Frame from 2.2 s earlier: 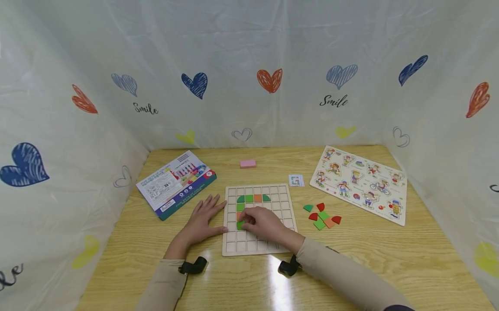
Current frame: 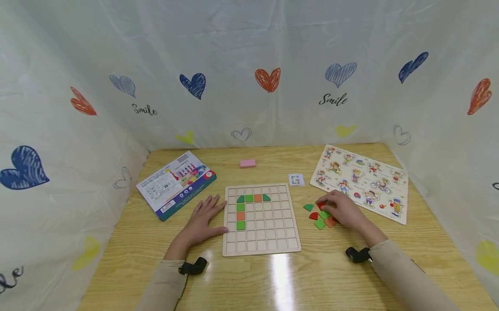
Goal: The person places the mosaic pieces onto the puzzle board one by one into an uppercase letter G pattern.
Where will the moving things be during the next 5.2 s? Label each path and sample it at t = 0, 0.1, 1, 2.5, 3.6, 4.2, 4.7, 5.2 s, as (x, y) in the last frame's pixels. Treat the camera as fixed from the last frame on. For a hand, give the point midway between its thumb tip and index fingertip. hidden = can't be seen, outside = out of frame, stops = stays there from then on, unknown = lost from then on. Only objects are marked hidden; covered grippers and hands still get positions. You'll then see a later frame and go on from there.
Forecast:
red quarter-circle tile: (320, 206) (321, 205) (320, 207) (253, 228) (239, 236) stops
right hand: (319, 207) (319, 206) (319, 208) (251, 229) (235, 239) (238, 237) (239, 237) (262, 226)

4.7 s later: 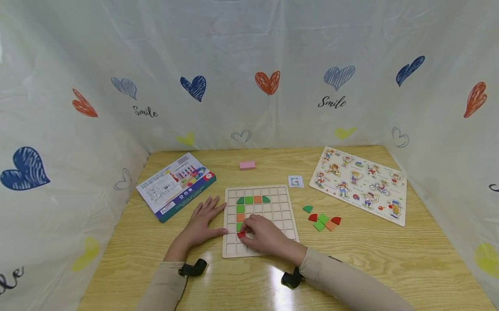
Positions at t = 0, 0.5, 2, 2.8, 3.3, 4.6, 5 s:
light green square tile: (323, 219) (323, 219) (323, 212) (310, 208) (273, 226) (251, 236) (251, 236)
right hand: (238, 238) (261, 227) (321, 212) (310, 209) (271, 226) (250, 238) (275, 229)

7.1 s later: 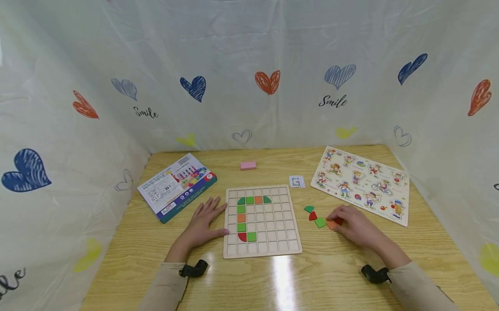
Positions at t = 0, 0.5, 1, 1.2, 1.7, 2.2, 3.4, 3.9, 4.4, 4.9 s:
orange square tile: (332, 225) (329, 219) (290, 228) (272, 233) (262, 235) stops
right hand: (329, 227) (325, 220) (288, 228) (269, 232) (260, 238) (259, 239) (307, 212) (306, 212) (307, 209) (304, 212)

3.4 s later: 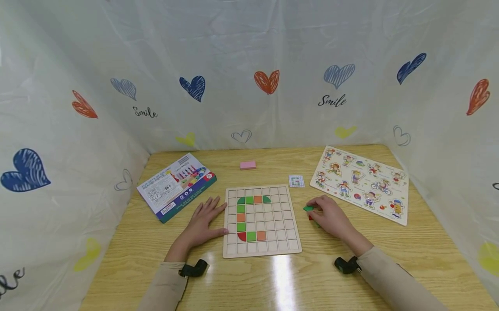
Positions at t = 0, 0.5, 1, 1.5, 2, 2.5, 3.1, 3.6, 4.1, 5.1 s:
dark green quarter-circle tile: (309, 208) (309, 208) (310, 206) (305, 211) (283, 228) (270, 235) stops
right hand: (306, 211) (306, 212) (306, 208) (303, 212) (281, 227) (268, 237) (268, 237) (270, 237) (301, 227) (319, 223)

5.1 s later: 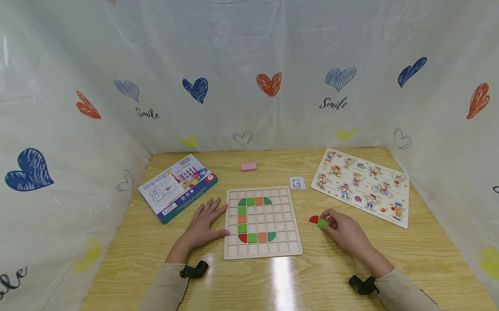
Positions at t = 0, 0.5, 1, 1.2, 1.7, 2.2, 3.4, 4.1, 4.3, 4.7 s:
light green square tile: (323, 223) (297, 220) (271, 226) stops
right hand: (320, 225) (295, 222) (269, 227) (268, 229) (271, 227) (296, 220) (312, 223) (309, 221) (308, 219) (304, 217)

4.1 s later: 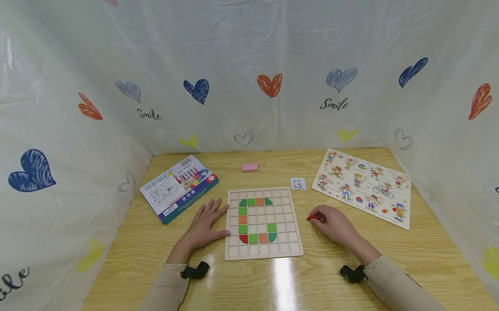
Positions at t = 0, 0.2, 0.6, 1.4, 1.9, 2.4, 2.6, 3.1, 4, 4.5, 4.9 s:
red quarter-circle tile: (313, 218) (312, 217) (309, 215) (286, 214) (275, 214) (271, 217) stops
red quarter-circle tile: (346, 225) (346, 225) (346, 225) (346, 225) (346, 225) (346, 225) (346, 225) (346, 225) (346, 225) (346, 225) (337, 220)
right hand: (310, 222) (309, 220) (305, 218) (281, 216) (268, 218) (265, 220) (265, 220) (266, 219) (327, 216) (344, 226) (334, 224)

